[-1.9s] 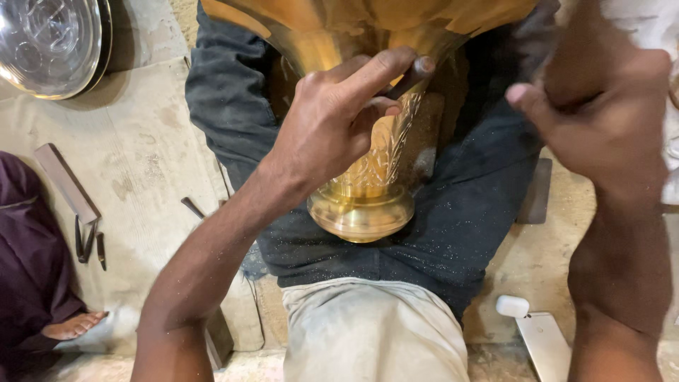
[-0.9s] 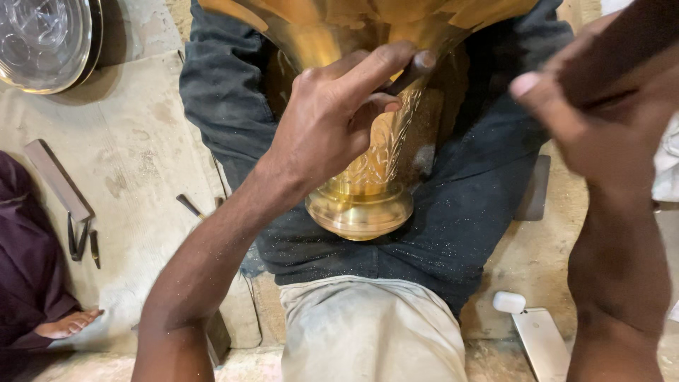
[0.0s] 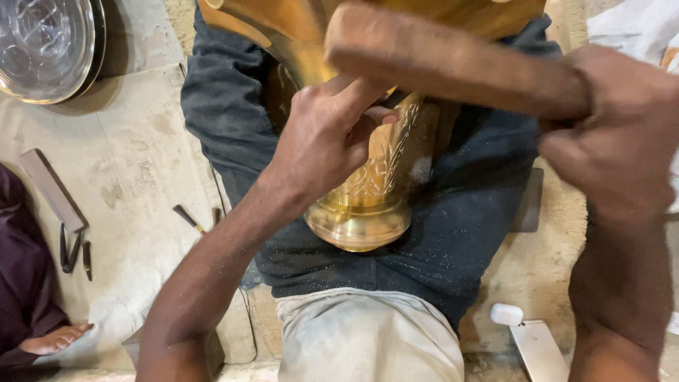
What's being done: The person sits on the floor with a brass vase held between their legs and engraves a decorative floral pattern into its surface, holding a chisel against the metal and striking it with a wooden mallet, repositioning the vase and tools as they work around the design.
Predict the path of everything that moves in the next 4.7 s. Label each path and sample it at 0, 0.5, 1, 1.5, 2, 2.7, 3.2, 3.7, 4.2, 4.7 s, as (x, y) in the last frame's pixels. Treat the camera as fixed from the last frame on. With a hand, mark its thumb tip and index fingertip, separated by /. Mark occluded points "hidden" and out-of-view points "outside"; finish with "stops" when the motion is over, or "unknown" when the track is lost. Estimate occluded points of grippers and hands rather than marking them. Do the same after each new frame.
small metal chisel: (390, 99) (388, 98) (394, 92) (392, 87) (317, 71) (348, 89) (367, 101) stops
wooden mallet stick: (472, 67) (466, 65) (522, 45) (522, 38) (558, 68) (431, 70) (423, 58) (429, 72) (429, 87) (549, 86)
left hand: (379, 115)/(403, 62) (372, 110)/(399, 61) (374, 106)/(400, 64) (379, 101)/(394, 60) (349, 98)/(330, 59) (368, 119)/(369, 78) (377, 117)/(370, 73) (383, 121)/(368, 92) (380, 124)/(369, 100) (380, 119)/(367, 83)
right hand: (540, 100)/(551, 89) (546, 109)/(553, 78) (551, 95)/(573, 53) (551, 110)/(539, 64) (529, 121)/(570, 94) (510, 98)/(563, 50) (514, 99)/(564, 53) (521, 108)/(570, 63) (520, 121)/(569, 79) (524, 120)/(572, 80)

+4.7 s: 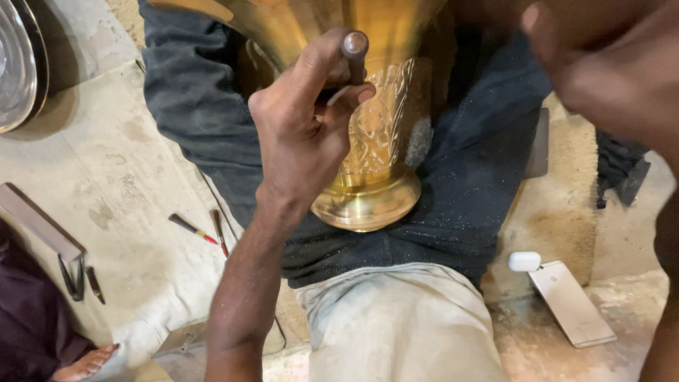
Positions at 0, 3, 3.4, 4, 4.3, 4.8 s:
small metal chisel: (355, 68) (359, 80) (364, 77) (272, 78) (185, 153) (199, 113)
wooden mallet stick: (552, 13) hidden hidden (601, 30) (543, 90) (548, 73)
left hand: (370, 84)/(350, 45) (374, 92)/(352, 69) (368, 91)/(358, 65) (297, 94)/(263, 63) (208, 148)/(173, 136) (230, 110)/(192, 76)

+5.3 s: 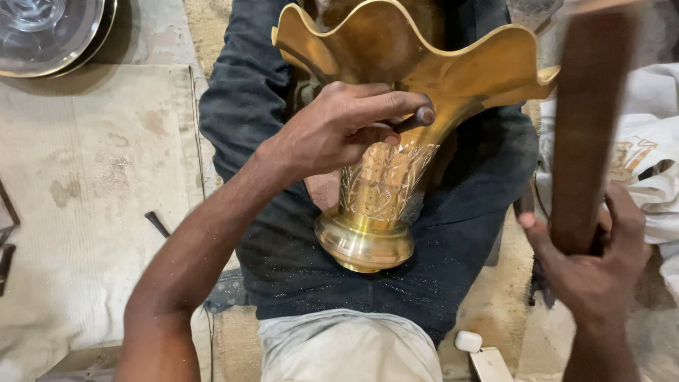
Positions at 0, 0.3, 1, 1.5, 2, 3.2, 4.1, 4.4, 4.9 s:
small metal chisel: (406, 124) (405, 126) (393, 111) (399, 116) (406, 121) (393, 119) (418, 118) (416, 114) (408, 106)
wooden mallet stick: (587, 133) (638, 174) (501, 77) (471, 118) (533, 89) (461, 97) (633, 82) (631, 99) (636, 88)
left hand: (394, 137)/(429, 102) (388, 133)/(426, 106) (390, 120)/(398, 92) (391, 132)/(403, 114) (398, 129)/(422, 97) (392, 127)/(397, 101) (409, 130)/(431, 97) (409, 129)/(429, 91) (401, 122)/(407, 87)
right hand: (529, 219)/(592, 188) (553, 189)/(589, 157) (577, 188)/(557, 148) (550, 206)/(570, 139) (556, 211)/(578, 198) (540, 178)/(551, 137) (566, 140)/(580, 155) (567, 134)/(583, 125) (565, 142)/(570, 122)

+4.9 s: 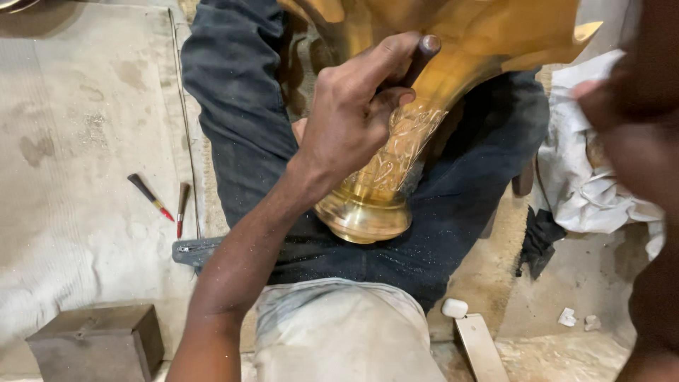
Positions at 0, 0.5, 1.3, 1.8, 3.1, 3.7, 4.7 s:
small metal chisel: (415, 68) (407, 69) (404, 93) (409, 70) (417, 69) (421, 79) (387, 78)
wooden mallet stick: (658, 58) (649, 57) (478, 77) (567, 37) (608, 51) hidden (551, 61)
left hand: (406, 86)/(416, 45) (408, 91)/(408, 43) (410, 100)/(414, 65) (418, 85)/(419, 31) (434, 72)/(451, 8) (428, 89)/(428, 55) (436, 63)/(407, 17)
right hand: (574, 115)/(582, 94) (595, 119)/(571, 66) (570, 141)/(577, 113) (573, 90)/(587, 65) (584, 100)/(595, 88) (590, 112)/(603, 100) (603, 109)/(608, 103)

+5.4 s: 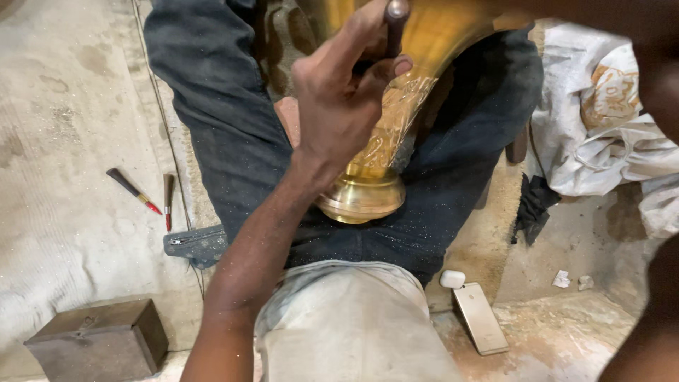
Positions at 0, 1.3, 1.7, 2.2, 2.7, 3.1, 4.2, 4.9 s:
small metal chisel: (394, 37) (375, 51) (383, 48) (389, 48) (382, 53) (378, 57) (152, 15) outside
wooden mallet stick: (584, 13) (478, 18) (483, 29) (493, 33) (465, 40) (457, 35) (494, 122) (486, 115)
left hand: (424, 37)/outside (407, 55)/(377, 21) (419, 43)/(403, 6) (408, 56)/(395, 17) (397, 65)/(377, 51) (388, 66)/(378, 46) (195, 36)/outside outside
right hand: (606, 72)/(614, 61) (593, 85)/(608, 63) (593, 90)/(609, 66) (591, 96)/(609, 69) (594, 102)/(614, 73) (595, 104)/(617, 74) (448, 168)/(460, 149) (439, 164)/(455, 143)

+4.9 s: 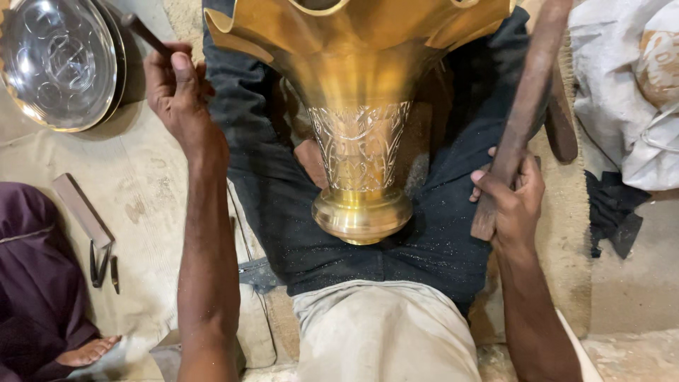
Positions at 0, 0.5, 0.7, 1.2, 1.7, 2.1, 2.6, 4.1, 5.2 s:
engraved brass vase: (360, 106) (353, 102) (351, 106) (317, 110) (354, 104) (352, 103) (342, 103) (338, 117) (338, 117)
small metal chisel: (159, 46) outside (197, 37) (254, 117) (290, 167) (298, 163) (314, 150) (382, 113) (377, 121)
wooden mallet stick: (524, 115) (452, 172) (453, 171) (549, 111) outside outside outside (504, 39) (424, 75)
left hand: (171, 15)/(178, 10) outside outside (270, 3)/outside (307, 167)/(315, 162) (311, 166)/(320, 160) (330, 150)/(331, 139) (372, 125)/(385, 97) (378, 128)/(383, 96)
right hand: (478, 176)/(496, 150) (416, 232)/(434, 176) (420, 225)/(430, 175) (461, 186)/(501, 136) (531, 42)/outside (508, 20)/outside (482, 50)/outside (527, 96)/(527, 51) (531, 90)/(534, 40)

